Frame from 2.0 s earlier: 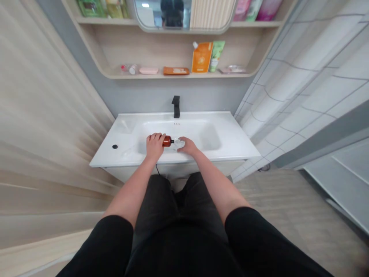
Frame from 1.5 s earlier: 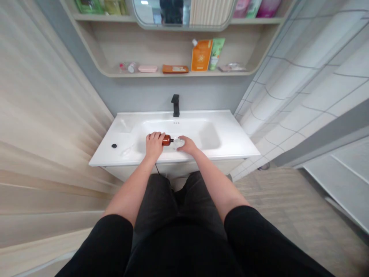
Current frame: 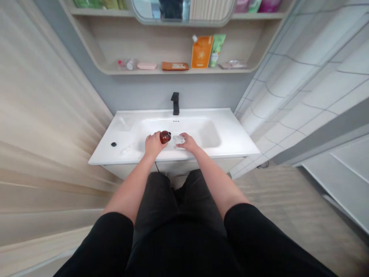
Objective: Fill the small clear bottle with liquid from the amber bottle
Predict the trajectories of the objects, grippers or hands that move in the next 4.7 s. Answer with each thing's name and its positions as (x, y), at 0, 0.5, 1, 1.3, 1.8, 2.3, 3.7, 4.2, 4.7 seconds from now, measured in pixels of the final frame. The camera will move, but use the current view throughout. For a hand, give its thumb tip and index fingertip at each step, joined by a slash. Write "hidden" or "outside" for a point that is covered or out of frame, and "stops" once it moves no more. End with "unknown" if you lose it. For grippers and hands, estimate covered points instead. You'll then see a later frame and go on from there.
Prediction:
amber bottle: (163, 138) (165, 137) (164, 137) (163, 136) (171, 141) (175, 142) (99, 148) stops
small clear bottle: (179, 141) (207, 140) (239, 139) (237, 139) (237, 139) (237, 139) (237, 139) (237, 139) (217, 140)
white pump cap with tube: (125, 150) (125, 150) (125, 150) (125, 150) (125, 150) (125, 150) (115, 155) (144, 145) (151, 143)
left hand: (166, 143)/(161, 134) (167, 143)/(161, 136) (167, 143)/(160, 135) (167, 143)/(160, 134) (179, 146)/(168, 137) (164, 150)/(159, 143) (118, 154)/(110, 149) (149, 145)/(145, 144) (156, 141)/(155, 142)

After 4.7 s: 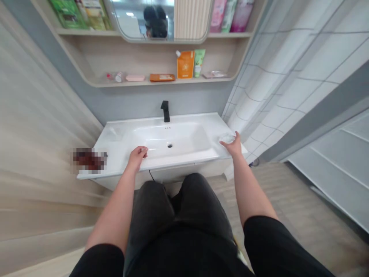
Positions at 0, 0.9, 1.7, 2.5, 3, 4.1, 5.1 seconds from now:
small clear bottle: (207, 143) (174, 148) (171, 157) (176, 163) (177, 162) (173, 167) (224, 136)
white pump cap with tube: (144, 151) (158, 135) (168, 153) (173, 156) (175, 156) (171, 158) (227, 134)
left hand: (148, 149)/(147, 150) (162, 135)/(160, 130) (172, 155)/(174, 147) (170, 159)/(181, 153) (171, 160)/(181, 150) (178, 162)/(175, 150) (149, 157)/(148, 151)

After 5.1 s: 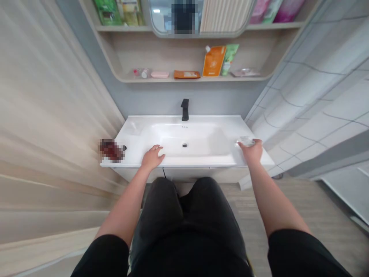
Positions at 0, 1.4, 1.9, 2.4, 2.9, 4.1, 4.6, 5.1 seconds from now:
small clear bottle: (134, 129) (186, 152) (185, 154) (188, 155) (188, 155) (188, 155) (189, 154) (189, 152)
white pump cap with tube: (132, 124) (184, 148) (181, 149) (181, 149) (182, 149) (181, 148) (172, 142) (130, 159)
left hand: (163, 155)/(163, 149) (190, 158)/(186, 148) (186, 151)/(183, 145) (185, 151)/(184, 147) (187, 153)/(183, 148) (185, 153)/(181, 142) (177, 145)/(173, 139) (133, 159)/(130, 160)
right hand: (239, 142)/(253, 139) (186, 161)/(185, 144) (182, 162)/(183, 146) (183, 161)/(183, 147) (182, 163)/(184, 149) (183, 163)/(185, 149) (183, 161)/(186, 149) (185, 158)/(188, 148)

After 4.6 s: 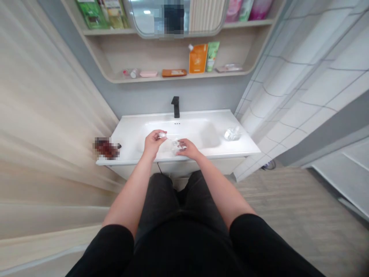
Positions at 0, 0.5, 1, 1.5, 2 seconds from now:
white pump cap with tube: (162, 135) (125, 156) (125, 155) stops
left hand: (167, 138)/(163, 133) (128, 156)/(125, 156) (128, 155)/(124, 154) (119, 156)/(111, 156) (113, 144)/(103, 146)

